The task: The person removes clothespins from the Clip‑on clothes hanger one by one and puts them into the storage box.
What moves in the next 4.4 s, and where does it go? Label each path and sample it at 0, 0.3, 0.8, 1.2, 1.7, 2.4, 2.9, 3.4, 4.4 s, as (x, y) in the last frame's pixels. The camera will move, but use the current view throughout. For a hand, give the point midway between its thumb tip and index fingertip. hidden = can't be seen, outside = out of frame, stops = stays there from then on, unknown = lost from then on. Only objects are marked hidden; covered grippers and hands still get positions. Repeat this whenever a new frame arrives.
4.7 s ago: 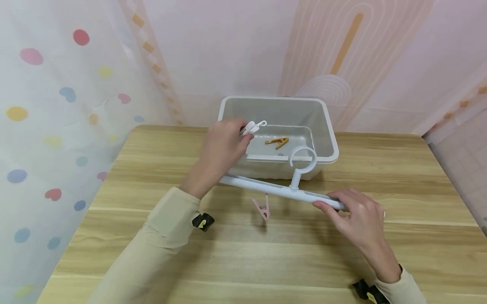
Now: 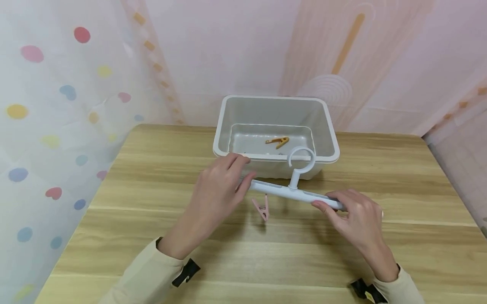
pink clothespin: (263, 211) (263, 211) (263, 211) (263, 211) (263, 211) (263, 210) (263, 208) (256, 204) (251, 201)
left hand: (239, 169) (241, 174) (243, 185) (240, 195) (239, 203) (247, 202) (253, 208) (250, 210) (245, 206)

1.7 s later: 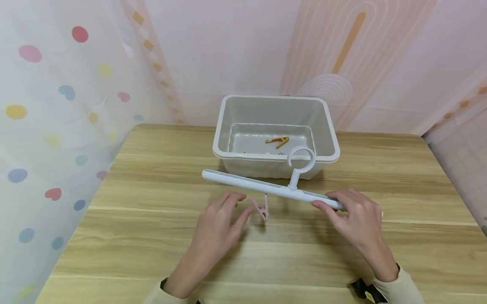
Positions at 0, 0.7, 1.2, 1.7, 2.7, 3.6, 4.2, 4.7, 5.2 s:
pink clothespin: (263, 210) (263, 210) (263, 208) (256, 204) (251, 201) (250, 199) (249, 199) (248, 201) (250, 206)
left hand: (239, 203) (247, 201) (253, 208) (251, 210) (245, 206) (241, 203) (237, 202) (240, 207) (245, 209)

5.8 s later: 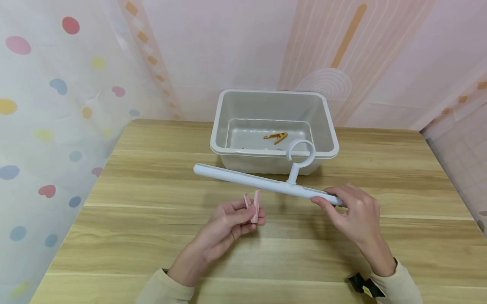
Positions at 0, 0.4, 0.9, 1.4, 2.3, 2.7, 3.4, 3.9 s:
pink clothespin: (253, 207) (253, 207) (248, 203) (249, 203) (255, 176) (260, 167) (266, 152) hidden
left hand: (249, 207) (249, 210) (239, 210) (236, 203) (240, 178) (245, 169) (254, 153) unknown

